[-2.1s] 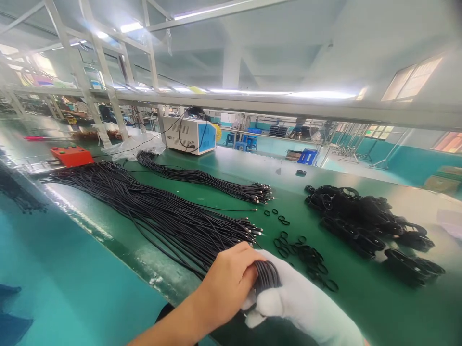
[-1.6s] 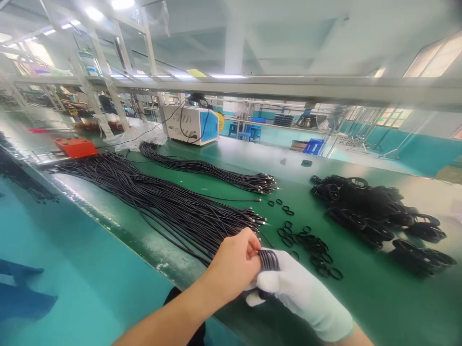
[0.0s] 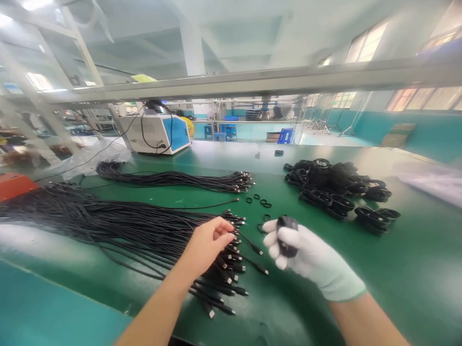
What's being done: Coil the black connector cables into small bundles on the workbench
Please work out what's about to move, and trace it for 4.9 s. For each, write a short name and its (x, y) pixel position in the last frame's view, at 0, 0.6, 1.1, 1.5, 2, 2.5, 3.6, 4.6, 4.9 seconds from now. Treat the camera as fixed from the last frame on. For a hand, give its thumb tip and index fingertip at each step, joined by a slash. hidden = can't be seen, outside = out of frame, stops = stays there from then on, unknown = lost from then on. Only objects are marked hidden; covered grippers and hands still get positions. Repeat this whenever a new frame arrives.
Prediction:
black connector cable: (287, 236) (294, 226) (277, 241) (265, 237) (254, 262) (245, 245) (271, 255) (244, 255) (245, 259)
left hand: (238, 243)/(239, 240) (264, 228)/(264, 237) unknown
right hand: (275, 238)/(266, 235) (278, 222)/(279, 218) (277, 265)/(260, 250) (258, 266)/(248, 242) (245, 289)/(242, 242) (247, 267)/(241, 240) (269, 279)/(248, 239) (245, 275)/(237, 250) (245, 275)/(235, 252)

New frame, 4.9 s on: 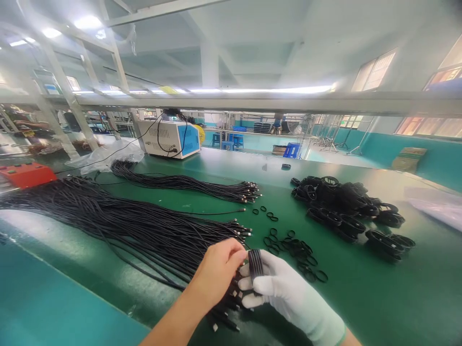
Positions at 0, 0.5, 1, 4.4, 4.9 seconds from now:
left hand: (248, 258)/(250, 263) (242, 257)/(257, 252) (249, 265)/(257, 249) unknown
right hand: (256, 285)/(245, 261) (255, 286)/(243, 262) (261, 263)/(240, 265) (255, 254)/(248, 240) (243, 276)/(237, 262)

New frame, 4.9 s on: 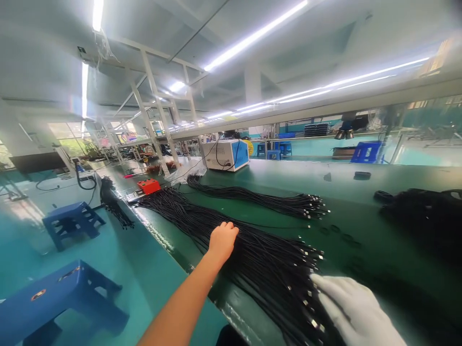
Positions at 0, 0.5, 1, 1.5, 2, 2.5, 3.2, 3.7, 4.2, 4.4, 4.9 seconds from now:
black connector cable: hidden hidden hidden hidden hidden (292, 252) (363, 268) (390, 281) (370, 315) (377, 314) (371, 328)
left hand: (237, 235)/(235, 232) (231, 235)/(230, 229) (231, 238)/(230, 231) (203, 244)/(203, 244) (242, 274)/(241, 280) (271, 237)/(277, 238) (320, 267)/(331, 272) unknown
right hand: (321, 297)/(310, 278) (271, 252)/(272, 255) (298, 250)/(280, 245) (296, 268)/(290, 263) (308, 266)/(302, 254) (328, 312)/(305, 309) (405, 280)/(376, 275) (373, 255)/(347, 246) (381, 316)/(332, 299) (390, 300)/(350, 289) (377, 324)/(337, 316)

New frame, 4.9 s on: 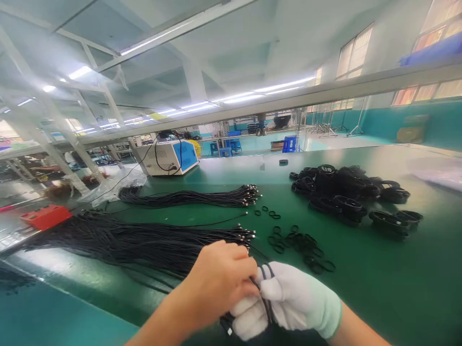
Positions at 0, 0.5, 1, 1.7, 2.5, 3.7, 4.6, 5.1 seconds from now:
black connector cable: (266, 293) (271, 273) (260, 300) (268, 265) (250, 293) (251, 301) (251, 294) (256, 309)
left hand: (257, 287)/(252, 283) (234, 264)/(240, 271) (253, 285)/(250, 283) (247, 297)/(250, 306) (239, 269)/(249, 276) (247, 291)/(244, 286) (241, 301)/(246, 287) (244, 307)/(252, 299)
right hand: (265, 289)/(245, 296) (278, 260)/(265, 258) (259, 302)/(244, 301) (262, 249)/(253, 243) (247, 294)/(240, 287) (244, 302)/(229, 295) (250, 318)/(235, 337) (248, 331)/(237, 335)

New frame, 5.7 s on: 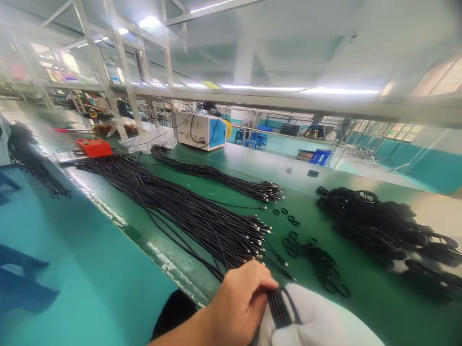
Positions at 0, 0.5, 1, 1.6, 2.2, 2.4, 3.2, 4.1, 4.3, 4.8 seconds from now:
black connector cable: (281, 309) (294, 309) (274, 300) (276, 268) (274, 271) (278, 266) (276, 276) (311, 247) (300, 249) (296, 256)
left hand: (263, 295)/(280, 294) (283, 294)/(303, 290) (267, 279)/(289, 284) (262, 256)/(280, 253) (265, 261)/(265, 255) (264, 259)/(267, 251) (262, 261)/(266, 263) (284, 233)/(280, 238) (289, 249)/(276, 254) (266, 270)/(267, 272)
right hand: outside/(260, 331) outside/(264, 328) (315, 307)/(283, 264) (267, 292)/(253, 260) (265, 277)/(258, 275) (272, 256)/(261, 259) (267, 280)/(259, 278) (290, 240)/(295, 236) (290, 241)/(286, 238) (294, 279)/(285, 264)

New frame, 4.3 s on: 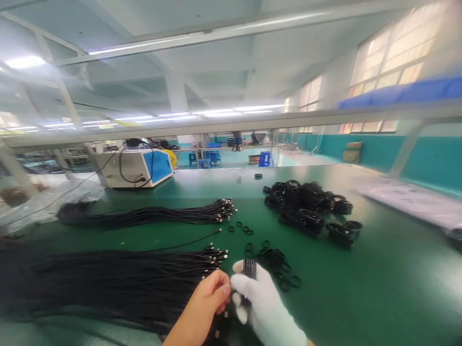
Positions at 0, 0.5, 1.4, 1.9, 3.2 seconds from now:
black connector cable: (249, 276) (242, 291) (240, 304) (247, 308) (226, 301)
left hand: (237, 283)/(229, 296) (216, 329)/(218, 330) (218, 308)/(226, 323) (233, 300)/(227, 290) (231, 297)/(228, 304)
right hand: (236, 274)/(237, 268) (237, 329)/(231, 310) (230, 329)/(227, 307) outside/(229, 298) (222, 315)/(214, 305)

